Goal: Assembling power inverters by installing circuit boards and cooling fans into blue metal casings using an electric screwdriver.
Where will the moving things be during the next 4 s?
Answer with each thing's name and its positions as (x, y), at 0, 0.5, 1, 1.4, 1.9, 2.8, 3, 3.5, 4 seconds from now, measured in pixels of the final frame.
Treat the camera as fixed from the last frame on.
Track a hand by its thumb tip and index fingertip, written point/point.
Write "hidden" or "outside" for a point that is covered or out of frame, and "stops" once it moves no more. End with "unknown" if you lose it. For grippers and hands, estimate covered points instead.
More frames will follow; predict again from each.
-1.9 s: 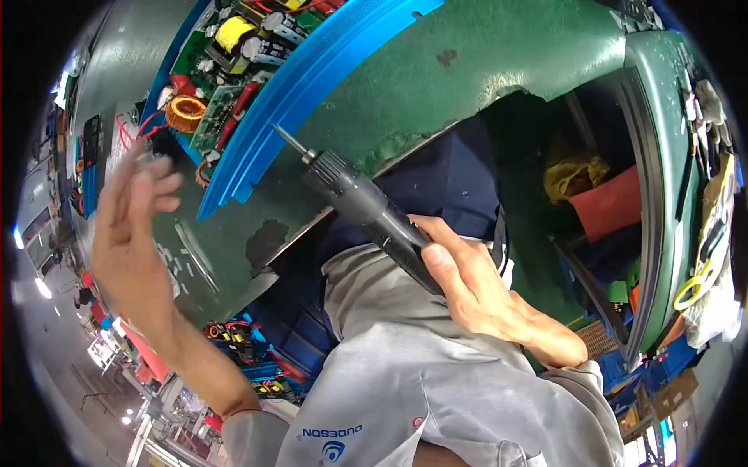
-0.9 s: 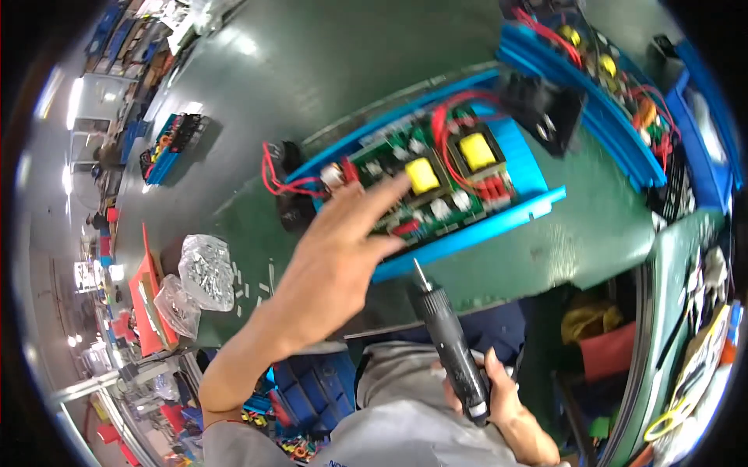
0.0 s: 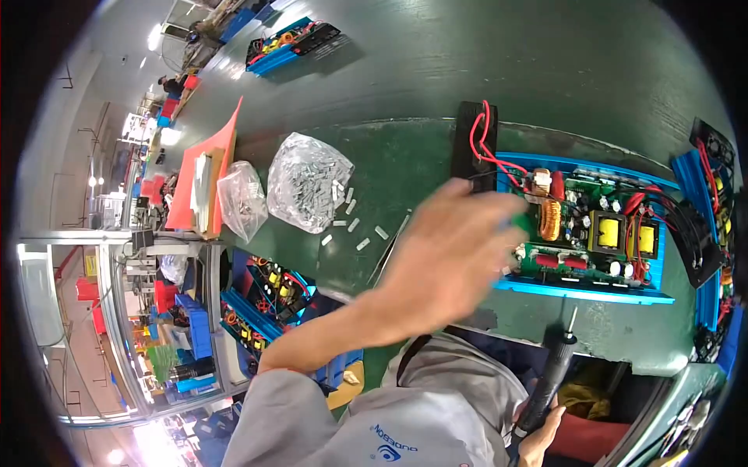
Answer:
black electric screwdriver: (547, 383) (535, 370) (521, 364) (525, 356) (511, 372) (513, 372) (512, 373) (532, 380) (526, 381)
blue power inverter with circuit board: (582, 230) (582, 230) (582, 230) (582, 230) (580, 233) (574, 235) (578, 237) (604, 199) (487, 39)
small metal strip: hidden (330, 188) (518, 235) (529, 250) hidden hidden hidden hidden hidden
left hand: (491, 258)/(501, 232) (329, 189)/(322, 187) (501, 238)/(509, 218) (520, 245)/(527, 241) (516, 276)/(520, 270) (507, 302)/(526, 279) (515, 300)/(527, 279) (557, 251)/(541, 234) (455, 54)/(430, 46)
right hand: (563, 404)/(533, 382) (542, 400)/(520, 378) (520, 395)/(514, 369) (524, 388)/(515, 364) (531, 389)/(480, 378) (528, 397)/(478, 386) (529, 391)/(470, 381) (543, 401)/(524, 383) (535, 405)/(518, 387)

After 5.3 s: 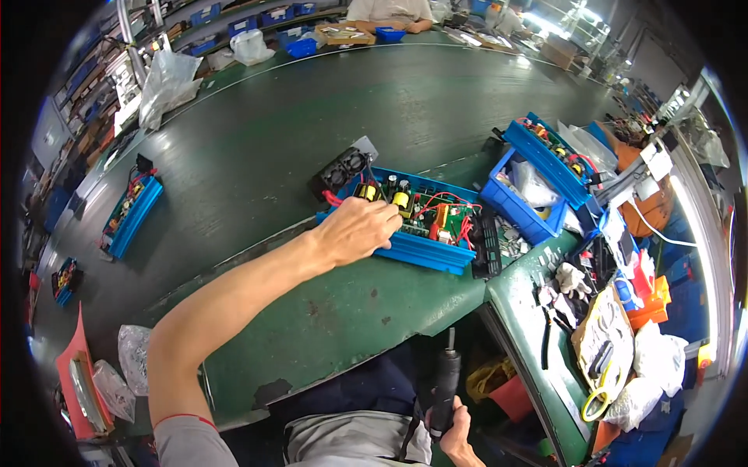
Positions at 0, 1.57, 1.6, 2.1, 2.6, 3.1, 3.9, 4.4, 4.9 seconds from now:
black electric screwdriver: (445, 388) (416, 249) stops
blue power inverter with circuit board: (407, 219) (322, 303) (322, 301) (289, 296) (277, 298) (287, 297) (297, 298) stops
black dual cooling fan panel: (345, 167) (242, 305) (242, 305) (275, 314) (241, 324) (226, 317) (214, 315) stops
metal tweezers: (206, 388) (191, 378) (183, 375) hidden hidden hidden (207, 405) (200, 383) (267, 337)
small metal strip: (197, 354) (197, 354) (197, 354) (197, 354) (197, 354) (197, 354) (196, 348) (284, 381) (336, 345)
left hand: (382, 249)/(382, 231) (194, 381)/(189, 375) (186, 381)/(181, 374) (243, 350)/(228, 330) (239, 339)/(220, 332) (236, 322)/(220, 324) (202, 398)/(217, 391) (196, 385)/(198, 374) (279, 345)/(278, 329)
right hand: (463, 406)/(431, 396) (366, 333)/(353, 318) (366, 331)/(353, 316) (302, 285)/(283, 257) (248, 284)/(238, 285) (263, 287)/(255, 282) (202, 349)/(198, 341) (286, 387)/(286, 381) (345, 344)/(338, 337)

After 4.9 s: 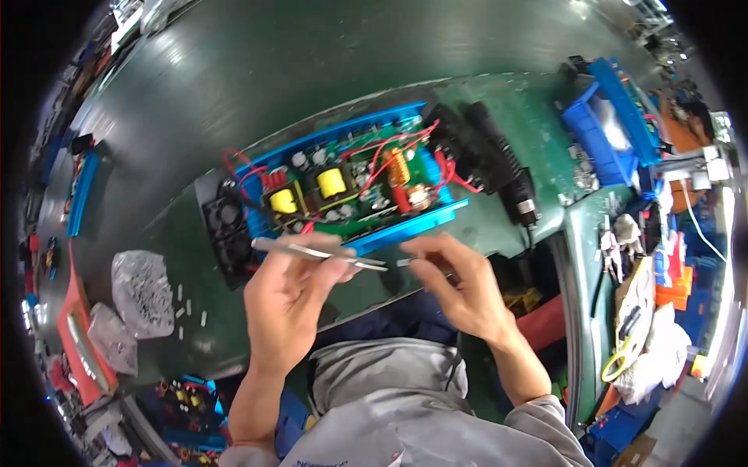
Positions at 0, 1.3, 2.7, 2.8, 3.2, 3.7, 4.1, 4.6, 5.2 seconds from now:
black electric screwdriver: (503, 161) (479, 300) (385, 327) (396, 335) (418, 342) (417, 346) (401, 344) (408, 336) (412, 340)
blue power inverter with circuit board: (345, 187) (345, 187) (345, 187) (345, 187) (345, 187) (341, 201) (360, 187) (374, 170) (366, 180)
metal tweezers: (318, 253) (291, 229) (279, 232) (293, 262) (325, 281) (328, 290) (349, 239) (375, 183) (400, 131)
left hand: (331, 263)/(328, 239) (307, 223)/(300, 207) (294, 233)/(287, 220) (314, 253)/(311, 243) (345, 268)/(341, 247) (346, 275)/(344, 260) (379, 271)/(376, 264) (350, 183)/(343, 153) (398, 137)/(401, 132)
right hand: (416, 262)/(406, 252) (451, 354)/(458, 321) (428, 333)/(389, 346) (433, 340)/(392, 358) (454, 341)/(406, 364) (436, 378)/(402, 371) (410, 386)/(399, 370) (426, 374)/(417, 364) (430, 376)/(415, 362)

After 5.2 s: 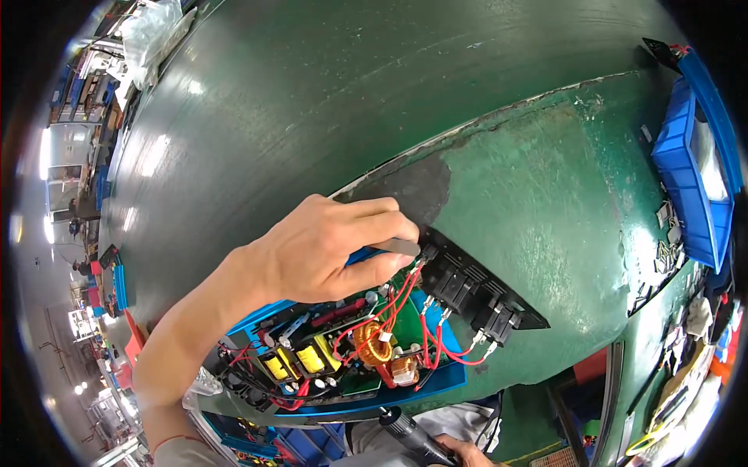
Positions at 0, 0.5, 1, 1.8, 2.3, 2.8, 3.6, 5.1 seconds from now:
black electric screwdriver: (417, 439) (417, 439) (414, 447) (438, 436) (435, 439) (431, 440) (607, 314) (399, 420)
blue power inverter with circuit board: (345, 336) (339, 337) (348, 335) (311, 344) (342, 333) (347, 333) (341, 310) (341, 310)
black dual cooling fan panel: (236, 374) (236, 374) (236, 374) (236, 374) (236, 374) (236, 374) (260, 352) hidden
metal tweezers: (395, 246) (385, 239) (384, 244) (366, 377) (359, 431) (367, 440) hidden hidden
left hand: (391, 261)/(400, 244) (394, 261)/(398, 241) (388, 269)/(393, 250) (328, 387)/(314, 369) (348, 410)/(350, 391) (348, 418)/(353, 391) (241, 368)/(232, 360) (289, 375)/(288, 372)
right hand: outside/(422, 449) outside/(420, 449) outside/(420, 451) outside/(438, 454) (462, 456)/(431, 448) (453, 458)/(429, 452) (606, 340)/(607, 321) (422, 445)/(421, 423)

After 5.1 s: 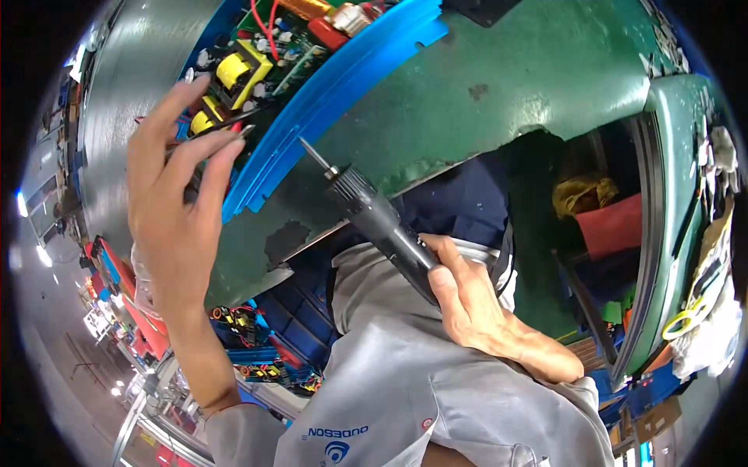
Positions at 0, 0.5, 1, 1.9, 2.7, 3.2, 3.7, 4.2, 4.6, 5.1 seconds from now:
black electric screwdriver: (383, 229) (367, 216) (408, 243) (415, 243) (436, 234) (601, 35) outside stops
blue power inverter with circuit board: (292, 76) (292, 76) (291, 60) (282, 68) (274, 69) (274, 69) (285, 63) (283, 70) (298, 65) (296, 64)
black dual cooling fan panel: hidden (134, 165) (134, 165) (134, 165) (134, 165) (166, 179) (186, 194) (166, 130) (161, 108) (161, 108)
small metal strip: (247, 131) (256, 118) hidden hidden hidden hidden hidden hidden hidden hidden
left hand: (214, 148)/(209, 137) (238, 125)/(242, 117) (263, 149)/(255, 138) (256, 167)/(268, 143) (257, 185)/(229, 152) (211, 183)/(179, 173) (216, 199)/(173, 182) (199, 146)/(164, 139) (272, 194)/(239, 194) (239, 225)/(214, 220)
right hand: (425, 272)/(418, 243) (417, 252)/(406, 238) (454, 237)/(400, 276) (465, 230)/(400, 291) (480, 241)/(429, 257) (604, 94)/(623, 73) (176, 119)/(146, 121) (240, 163)/(175, 104) (237, 145)/(220, 115) (241, 103)/(206, 48)

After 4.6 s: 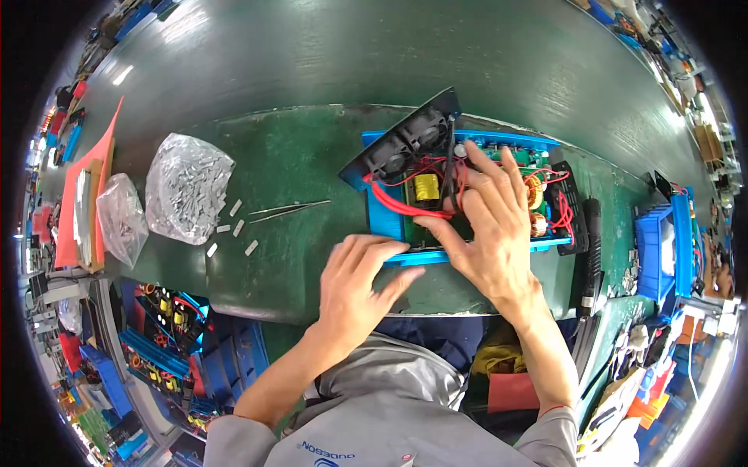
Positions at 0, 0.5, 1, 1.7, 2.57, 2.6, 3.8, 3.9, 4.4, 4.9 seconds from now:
black electric screwdriver: (593, 251) (593, 251) (594, 248) (436, 334) (421, 342) (424, 343) (436, 363) (434, 362) (467, 359) (435, 351)
blue power inverter with circuit board: (465, 198) (468, 199) (476, 202) (476, 202) (476, 202) (476, 202) (482, 204) (481, 204) (461, 200) (461, 200)
small metal strip: (251, 248) (251, 248) (327, 245) (471, 241) hidden hidden hidden hidden hidden hidden
left hand: (403, 268)/(390, 250) (358, 269)/(344, 247) (260, 237)/(262, 231) (444, 234)/(456, 227) (428, 231)/(433, 228) (427, 238)/(433, 233) (421, 279)/(436, 253) (424, 281)/(437, 253) (297, 238)/(297, 213) (214, 226)/(214, 224)
right hand: (425, 221)/(456, 204) (456, 204)/(494, 164) (590, 271)/(605, 266) (435, 381)/(451, 355) (464, 359)/(418, 367) (464, 359)/(418, 370) (478, 363)/(407, 381) (473, 365)/(407, 374) (494, 370)/(452, 363) (467, 373)/(429, 364)

